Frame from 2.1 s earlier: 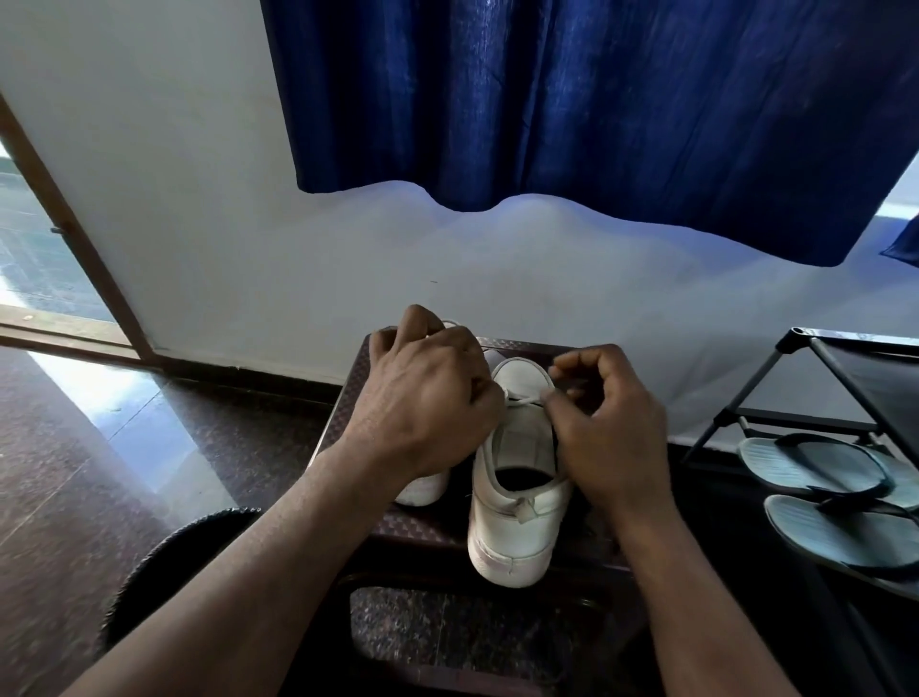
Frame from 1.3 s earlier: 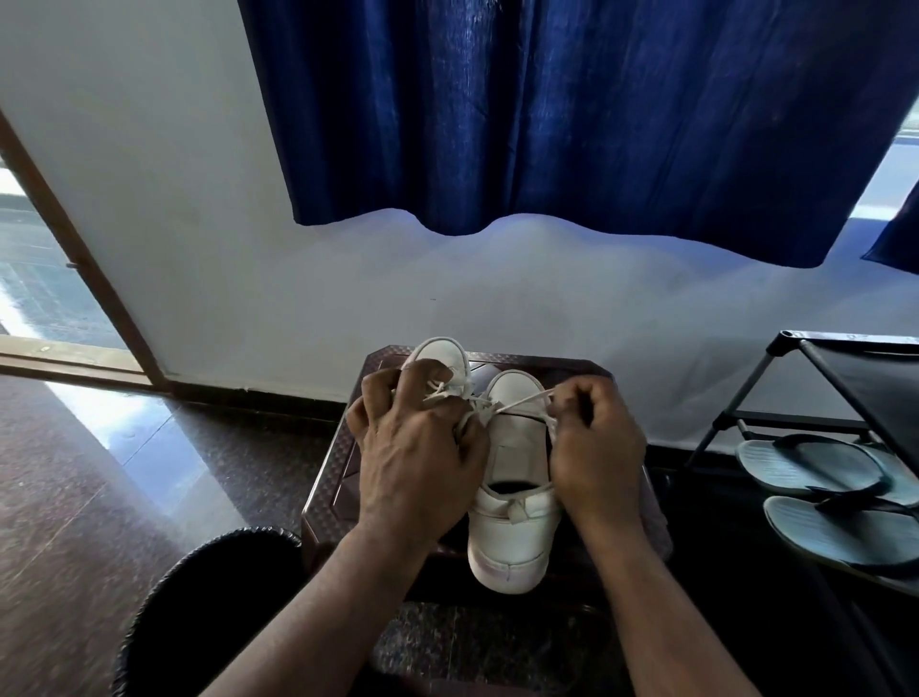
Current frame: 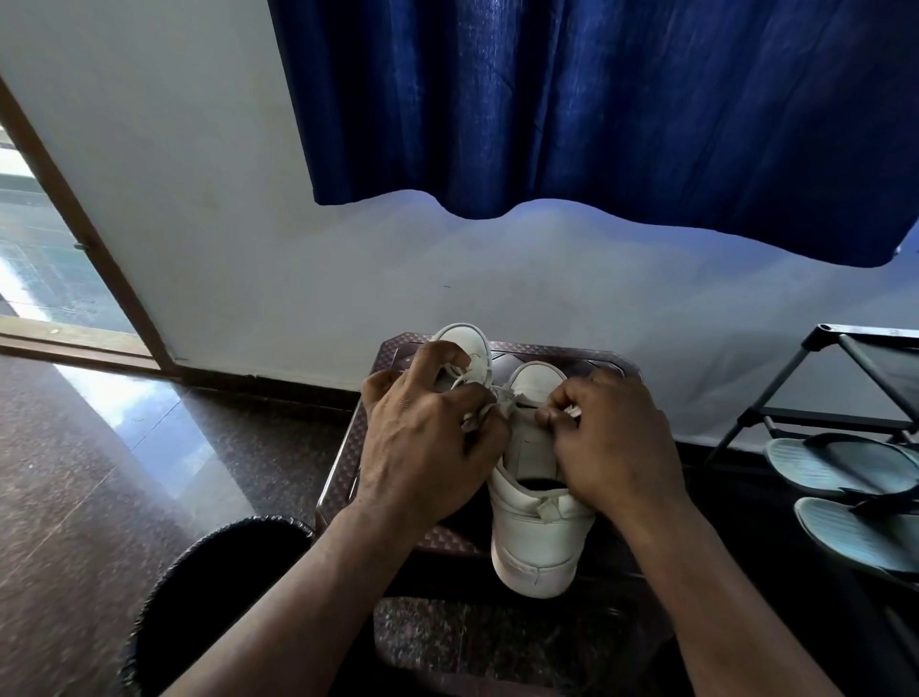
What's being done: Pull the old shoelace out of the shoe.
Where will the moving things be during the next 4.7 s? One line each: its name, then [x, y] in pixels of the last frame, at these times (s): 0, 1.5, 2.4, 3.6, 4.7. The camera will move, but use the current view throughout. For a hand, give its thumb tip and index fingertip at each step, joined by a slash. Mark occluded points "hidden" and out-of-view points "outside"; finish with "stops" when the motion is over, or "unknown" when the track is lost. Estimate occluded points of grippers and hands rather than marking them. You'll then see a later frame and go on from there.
white shoelace: [505, 398] [502, 391] [497, 393] [511, 399] [567, 394]
left hand: [498, 413]/[493, 414] [498, 407]/[480, 411] [498, 409]/[481, 413] [502, 406]/[485, 412] [530, 394]/[535, 382]
right hand: [541, 411]/[547, 412] [535, 399]/[526, 399] [537, 385]/[527, 396] [575, 339]/[575, 371] [593, 367]/[604, 377]

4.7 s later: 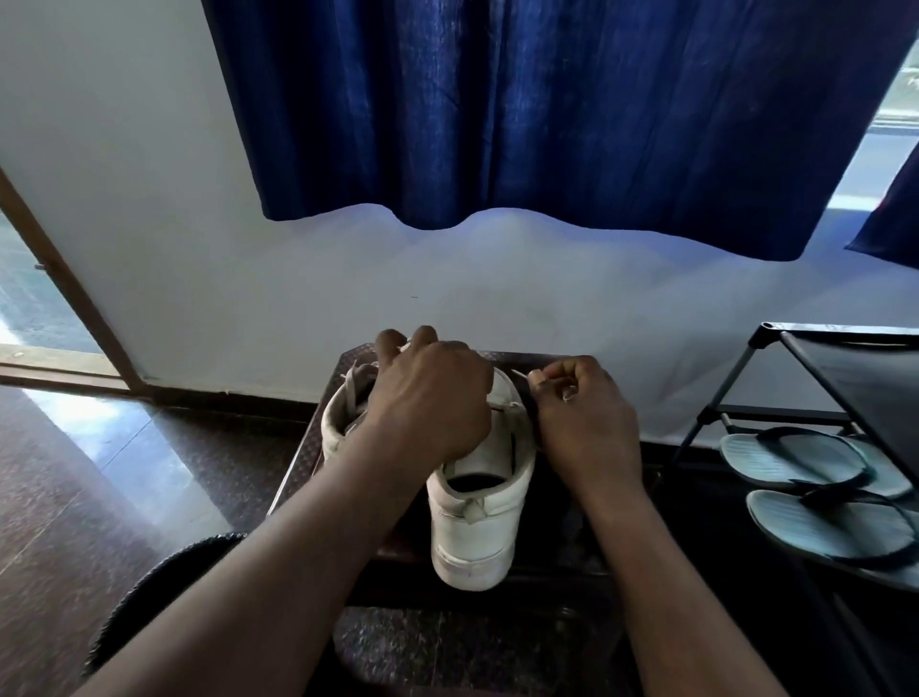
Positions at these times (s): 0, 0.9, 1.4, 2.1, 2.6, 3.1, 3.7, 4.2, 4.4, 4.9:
white shoelace: [510, 397] [505, 412] [487, 404] [495, 406] [486, 406] [492, 387] [493, 402] [489, 407] [492, 385] [445, 372]
left hand: [474, 398]/[481, 387] [496, 390]/[485, 389] [477, 367]/[466, 375] [466, 383]/[480, 383] [476, 385]/[473, 387] [457, 359]/[474, 363] [470, 382]/[480, 386] [469, 394]/[475, 376] [490, 376]/[494, 373] [454, 319]/[475, 319]
right hand: [533, 370]/[545, 380] [521, 425]/[535, 421] [517, 420]/[527, 419] [513, 417]/[527, 417] [509, 416]/[524, 416] [506, 416]/[520, 413] [504, 415]/[521, 415] [502, 414]/[520, 414] [504, 417]/[523, 417] [502, 419]/[514, 410]

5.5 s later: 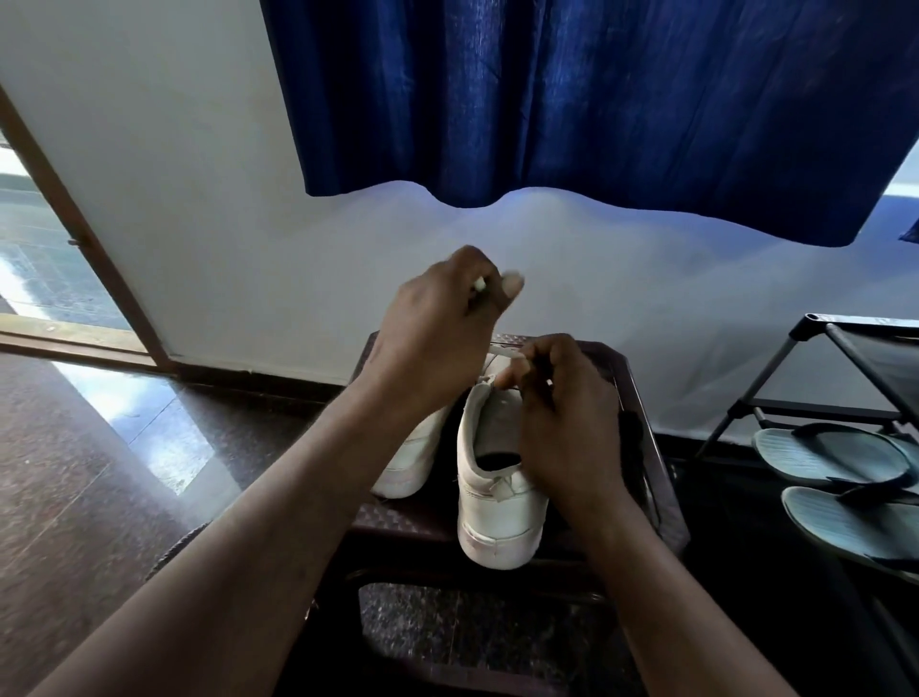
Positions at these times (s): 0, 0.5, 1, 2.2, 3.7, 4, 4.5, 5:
white shoelace: [484, 323] [485, 366] [476, 360] [427, 335] [451, 291] [412, 335] [463, 290] [402, 325]
left hand: [514, 277]/[491, 304] [478, 340]/[475, 345] [485, 331]/[479, 344] [392, 230]/[411, 275] [414, 265]/[435, 269] [384, 218]/[392, 254] [438, 287]/[463, 289] [393, 239]/[408, 266]
right hand: [523, 363]/[519, 367] [524, 358]/[523, 355] [512, 358]/[514, 371] [515, 356]/[506, 382] [500, 350]/[497, 376] [510, 354]/[503, 371] [506, 350]/[498, 378] [436, 389]/[448, 402]

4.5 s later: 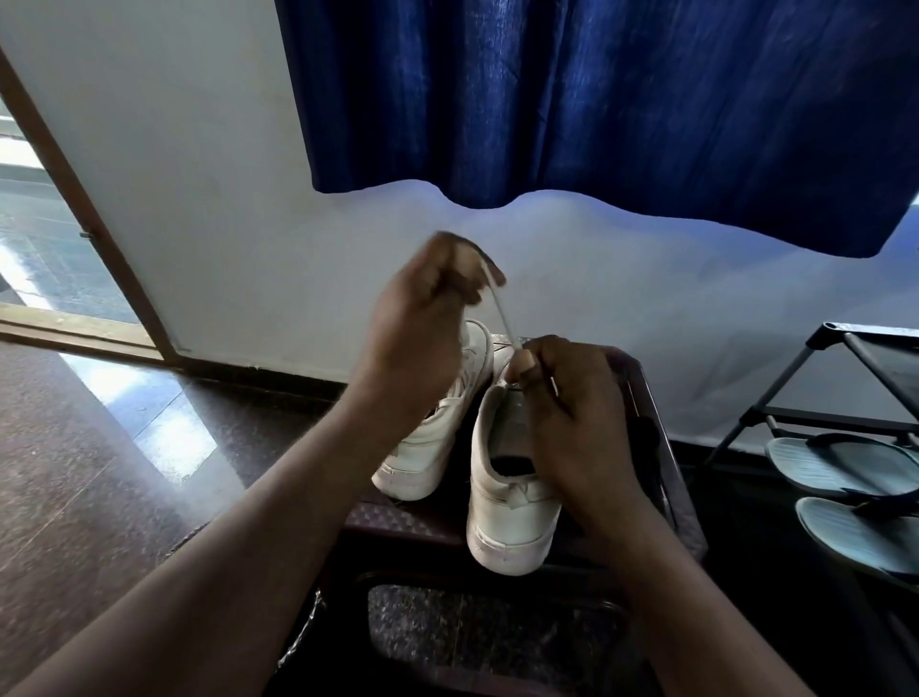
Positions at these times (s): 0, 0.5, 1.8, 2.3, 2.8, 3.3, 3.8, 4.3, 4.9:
white shoelace: [492, 292] [437, 326] [295, 487] [297, 619] stops
white shoelace: [462, 377] [462, 377] [462, 377] [462, 377] [462, 377] [462, 377] [477, 393] [475, 387] [567, 374]
white sneaker: [511, 464] [515, 432] stops
white sneaker: [434, 424] [434, 424] [434, 424] [434, 424] [434, 424] [429, 406] [433, 442] stops
left hand: [461, 288]/[487, 291] [416, 238]/[431, 266] [167, 500]/[155, 495] [164, 488]/[181, 468] [356, 410]/[370, 391] [432, 438]/[434, 416] [433, 362]/[445, 353] [445, 380]/[455, 374] [444, 375]/[444, 371]
right hand: [527, 353]/[518, 381] [457, 391]/[469, 405] [192, 493]/[177, 493] [192, 511]/[186, 507] [378, 436]/[374, 417] [465, 473]/[471, 425] [482, 382]/[501, 370] [459, 404]/[477, 375] [622, 287]/[629, 276]

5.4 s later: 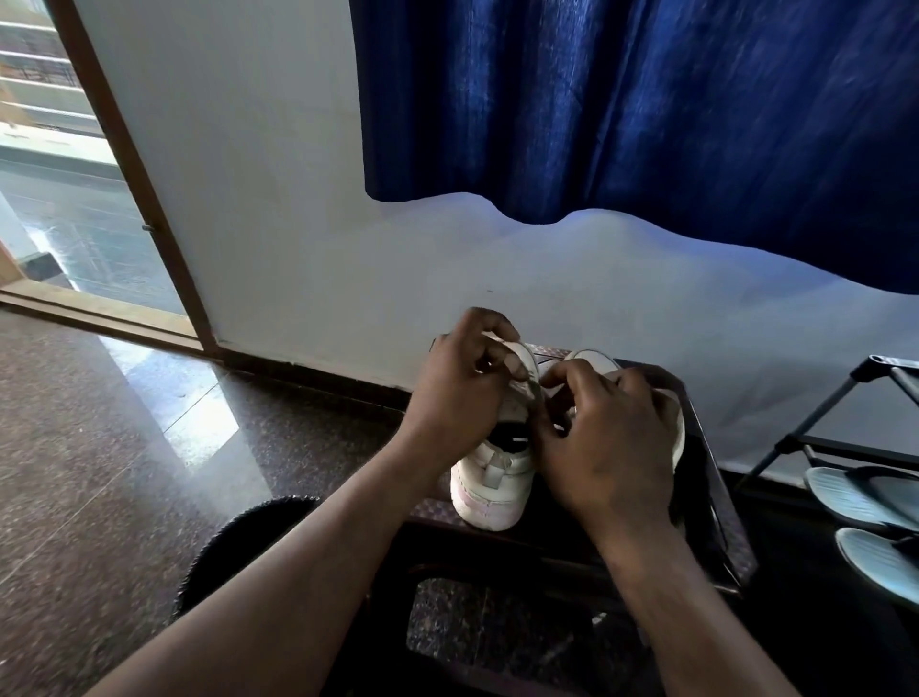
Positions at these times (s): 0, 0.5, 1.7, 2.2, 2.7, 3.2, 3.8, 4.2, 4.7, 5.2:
white shoelace: [526, 377] [523, 372] [512, 361] [511, 364] [480, 378] [487, 382] [444, 391] [492, 390] [451, 396] [476, 387]
white sneaker: [497, 438] [496, 445] [494, 443] [495, 442] [493, 439] [493, 438] [490, 440] [492, 440] [486, 439] [473, 445]
left hand: [496, 372]/[514, 340] [497, 342]/[510, 354] [486, 325]/[490, 337] [481, 338]/[493, 342] [451, 374]/[458, 361] [462, 373]/[442, 394] [402, 344]/[408, 314] [504, 406]/[477, 409] [419, 384]/[428, 385] [467, 367]/[455, 365]
right hand: [528, 402]/[548, 384] [536, 403]/[556, 406] [533, 399]/[555, 405] [538, 401]/[553, 402] [536, 401]/[551, 384] [540, 400]/[546, 378] [537, 405]/[545, 386] [535, 405]/[538, 376] [516, 396]/[520, 364] [471, 397]/[475, 374]

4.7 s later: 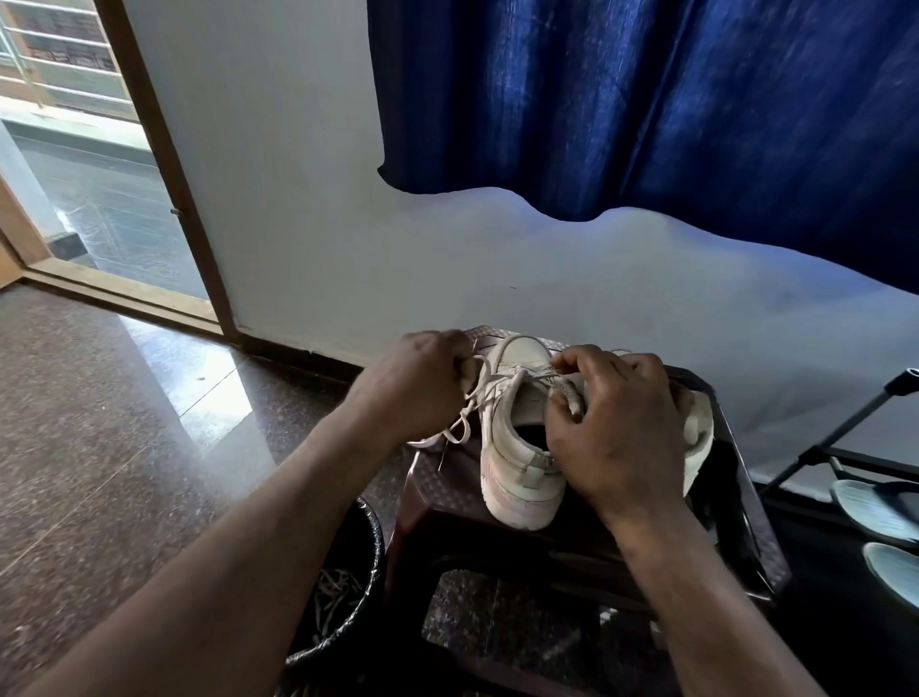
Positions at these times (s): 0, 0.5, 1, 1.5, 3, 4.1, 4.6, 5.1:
white shoelace: [485, 389] [513, 381] [533, 374] [584, 351] [603, 382] [540, 374] [520, 363] [496, 370]
left hand: [454, 376]/[464, 378] [506, 362]/[493, 359] [503, 368]/[491, 372] [503, 367]/[493, 374] [500, 370]/[505, 367] [524, 359]/[542, 334] [514, 337]/[519, 325] [462, 286]/[473, 301]
right hand: [556, 393]/[560, 360] [510, 392]/[513, 369] [552, 357]/[564, 350] [648, 327]/[636, 329] [652, 326]/[627, 331] [558, 401]/[572, 403] stops

